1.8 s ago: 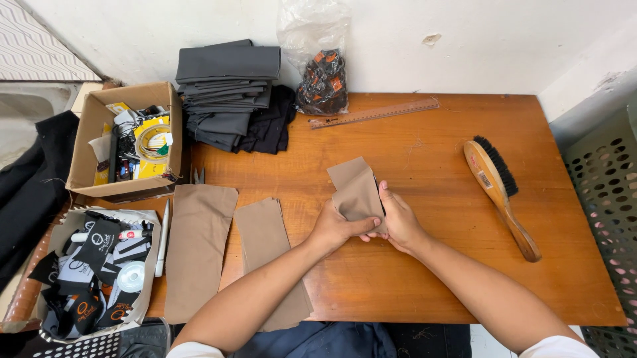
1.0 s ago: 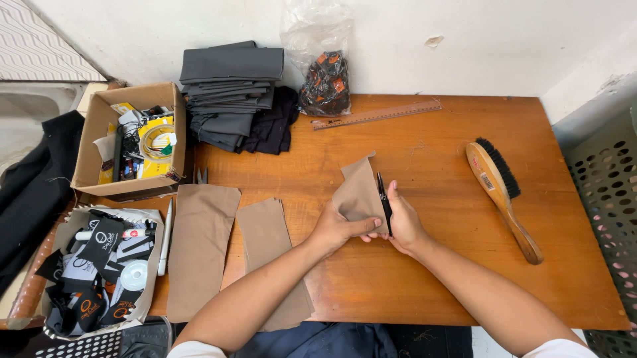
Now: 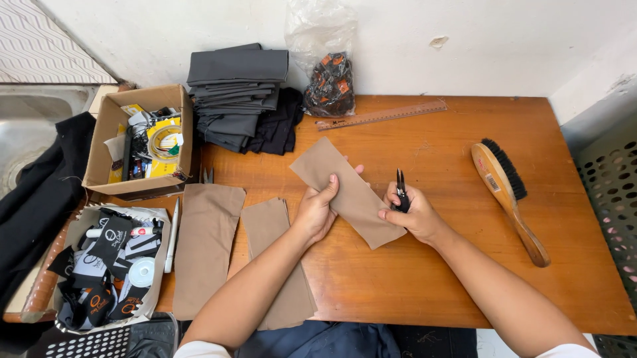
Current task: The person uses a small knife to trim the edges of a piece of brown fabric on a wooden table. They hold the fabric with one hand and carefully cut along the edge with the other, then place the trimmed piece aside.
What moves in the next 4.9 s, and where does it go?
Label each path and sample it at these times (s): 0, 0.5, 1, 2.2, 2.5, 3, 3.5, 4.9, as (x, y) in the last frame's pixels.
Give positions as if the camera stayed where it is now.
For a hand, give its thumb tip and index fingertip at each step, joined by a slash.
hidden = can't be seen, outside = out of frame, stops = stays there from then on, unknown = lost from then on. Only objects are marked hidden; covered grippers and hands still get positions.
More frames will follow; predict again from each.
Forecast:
black thread snips: (401, 193) (388, 208) (383, 211) stops
left hand: (338, 175)/(347, 158) (374, 209)/(360, 178) (372, 203)/(358, 182) (371, 200)/(354, 185) (368, 199)/(351, 183) (376, 205)/(359, 185) (369, 202)/(354, 184) (368, 204)/(353, 184)
right hand: (378, 214)/(399, 205) (386, 181)/(379, 214) (382, 198)/(375, 227) (379, 198)/(363, 220) (379, 201)/(367, 222) (379, 197)/(367, 222) (381, 201)/(377, 229) (378, 194)/(372, 223)

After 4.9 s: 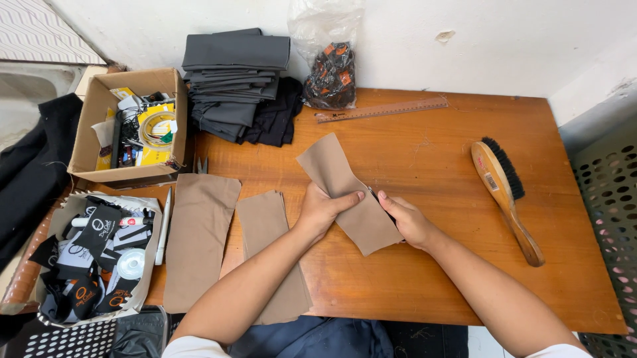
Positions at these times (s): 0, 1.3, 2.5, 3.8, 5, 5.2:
right hand: (379, 189)/(371, 219) (377, 192)/(362, 216) stops

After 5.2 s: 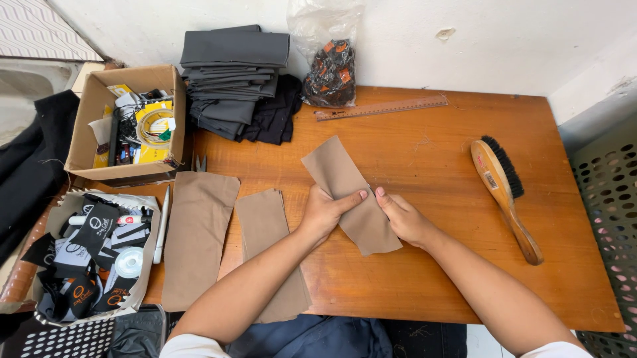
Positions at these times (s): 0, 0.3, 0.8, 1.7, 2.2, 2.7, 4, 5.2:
small brown fabric piece: (351, 196) (352, 195) (352, 195) (341, 190) (335, 187) (335, 210) (265, 267) (275, 254)
black thread snips: hidden hidden hidden (392, 193) (385, 193) (393, 235) outside outside
blue garment: (318, 337) (318, 337) (318, 337) (318, 337) (318, 337) (318, 337) (318, 337) outside
left hand: (373, 193)/(360, 183) (374, 193)/(362, 183) (376, 192)/(363, 185) (320, 152)/(332, 146) (304, 130)/(316, 134) (308, 165)/(299, 154) (297, 278)/(290, 226) outside
right hand: (379, 190)/(358, 215) (378, 188)/(358, 212) (378, 188)/(359, 213) (367, 209)/(387, 202) (359, 217)/(379, 206) (366, 246)/(386, 249) outside outside

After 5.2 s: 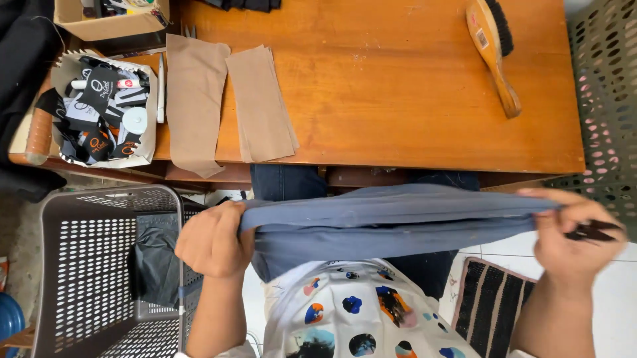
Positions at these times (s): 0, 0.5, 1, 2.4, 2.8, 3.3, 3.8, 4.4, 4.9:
black thread snips: (591, 232) (618, 218) hidden (416, 182) (357, 164) (347, 112) stops
blue garment: (388, 225) (422, 203) (452, 217) (402, 212) stops
left hand: (247, 220)/(240, 206) (295, 181)/(331, 160) (313, 226)/(365, 219) (455, 200)/(447, 169) (375, 158)/(380, 150) (342, 116)/(356, 89) (297, 116)/(279, 82) (237, 119)/(201, 92) (245, 111)/(207, 81)
right hand: (543, 204)/(556, 234) (605, 195)/(611, 223) (613, 340)/(594, 338) (478, 194)/(452, 151) (420, 193)/(429, 148) (440, 146)/(447, 122) (441, 144)/(443, 125) (440, 146)/(443, 127) (438, 149)/(443, 128)

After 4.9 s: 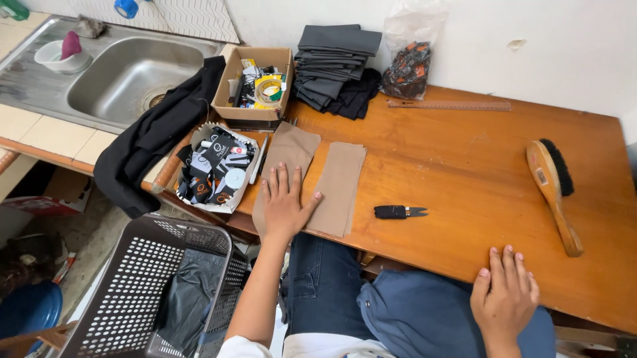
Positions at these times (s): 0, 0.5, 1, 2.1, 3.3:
long brown fabric piece: (286, 174) (312, 194) (315, 192) (305, 187) (481, 185)
left hand: (320, 194)/(297, 166) (352, 216)/(331, 185) (327, 191)/(317, 175) (319, 179)/(322, 155) (617, 279)/(615, 275)
right hand: (487, 269)/(494, 250) (486, 271)/(494, 252) (485, 272)/(493, 253) (487, 273)/(495, 253) outside

